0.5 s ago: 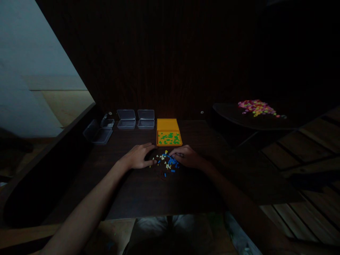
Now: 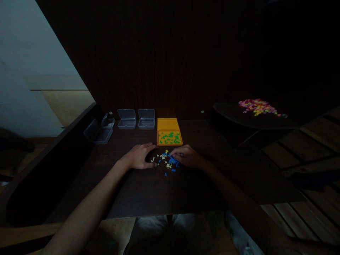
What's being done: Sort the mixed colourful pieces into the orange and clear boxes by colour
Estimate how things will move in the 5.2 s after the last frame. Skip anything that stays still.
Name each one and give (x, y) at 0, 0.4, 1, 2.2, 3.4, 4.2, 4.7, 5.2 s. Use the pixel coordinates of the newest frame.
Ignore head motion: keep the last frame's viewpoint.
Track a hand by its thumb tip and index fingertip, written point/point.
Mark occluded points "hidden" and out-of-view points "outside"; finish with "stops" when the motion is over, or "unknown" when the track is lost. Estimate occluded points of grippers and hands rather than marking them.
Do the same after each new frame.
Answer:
orange hinged box: (169, 132) (169, 132) (169, 132) (169, 133) (169, 125) stops
clear hinged plastic box: (147, 119) (147, 119) (147, 119) (147, 119) (147, 119) (146, 119) (145, 124) (148, 131)
left hand: (156, 165)/(158, 150) (163, 162)/(159, 148) (160, 164)/(159, 147) (158, 143)/(157, 142) (158, 136)/(159, 136) (149, 132)/(151, 127) (147, 134)/(148, 133) (148, 141)/(150, 139)
right hand: (174, 155)/(170, 158) (174, 155)/(170, 157) (172, 161)/(170, 158) (182, 128)/(181, 129) (178, 123)/(177, 122) (181, 124)/(182, 123) (181, 136)/(180, 134) (171, 145)/(170, 144)

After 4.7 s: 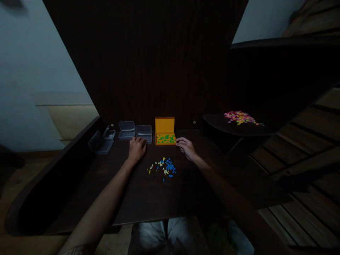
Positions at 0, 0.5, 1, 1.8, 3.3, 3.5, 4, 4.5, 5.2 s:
clear hinged plastic box: (144, 135) (147, 140) (147, 140) (148, 142) (159, 146) stops
left hand: (146, 143)/(147, 143) (147, 149)/(148, 148) (145, 147)/(144, 142) (147, 150)/(144, 144) (157, 154)/(154, 144) (155, 152)/(152, 144) (154, 151)/(151, 143) (155, 151)/(154, 143) (152, 169)/(156, 166)
right hand: (176, 144)/(176, 142) (168, 153)/(167, 152) (161, 163)/(158, 161) (163, 156)/(162, 158) (174, 146)/(172, 149) (172, 146)/(171, 147) (169, 149)/(167, 147) (169, 152)/(166, 149) (167, 165)/(165, 166)

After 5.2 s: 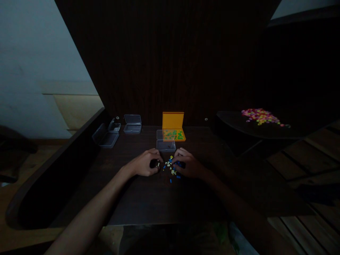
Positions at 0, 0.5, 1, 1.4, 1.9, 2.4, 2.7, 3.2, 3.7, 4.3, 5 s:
left hand: (158, 168)/(163, 165) (158, 172)/(164, 165) (159, 171)/(164, 168) (161, 170)/(165, 169) (161, 171)/(165, 170) (161, 171)/(165, 171) (162, 171)/(166, 171) (161, 148)/(162, 149) (164, 144)/(167, 145) (161, 145)/(164, 146) (161, 145)/(165, 146)

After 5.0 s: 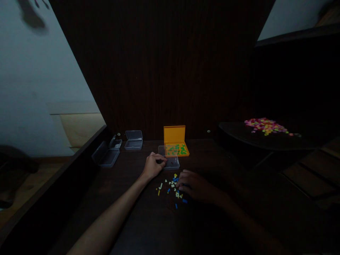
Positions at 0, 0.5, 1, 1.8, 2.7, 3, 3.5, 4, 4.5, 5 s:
left hand: (164, 162)/(168, 162) (163, 162)/(167, 163) (170, 177)/(175, 169) (179, 176)/(181, 171) (164, 161)/(167, 158) (162, 160)/(164, 159) (165, 163)/(168, 163) (163, 164)/(168, 163) stops
right hand: (179, 188)/(177, 191) (179, 184)/(176, 186) (180, 179)/(177, 179) (179, 173)/(178, 175) (180, 170)/(178, 169) (179, 166)/(178, 164) (173, 159)/(169, 159) (174, 161)/(171, 160) (176, 160)/(169, 158) (171, 158)/(167, 157)

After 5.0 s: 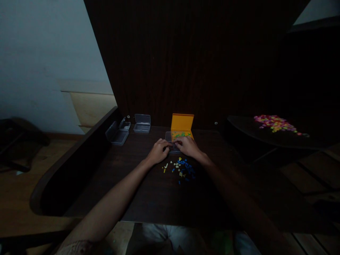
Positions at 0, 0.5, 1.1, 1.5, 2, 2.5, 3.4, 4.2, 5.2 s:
left hand: (168, 148)/(173, 147) (168, 148)/(174, 147) (168, 148)/(174, 147) (168, 148)/(173, 148) (167, 148)/(172, 146) (165, 168)/(169, 166) (168, 174)/(173, 170) (167, 171)/(174, 171) (171, 169)/(173, 170)
right hand: (177, 144)/(172, 143) (177, 147)/(173, 146) (177, 146)/(174, 148) (178, 146)/(176, 147) (184, 147)/(180, 147) (175, 171)/(173, 169) (176, 175)/(175, 173) stops

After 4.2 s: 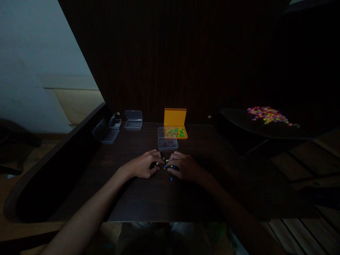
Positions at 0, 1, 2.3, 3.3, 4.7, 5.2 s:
left hand: (158, 168)/(166, 168) (163, 165)/(165, 167) (159, 162)/(164, 166) (159, 164)/(163, 169) (163, 163)/(166, 165) (163, 164)/(166, 167)
right hand: (168, 170)/(168, 169) (169, 169)/(168, 169) (176, 149)/(176, 150) stops

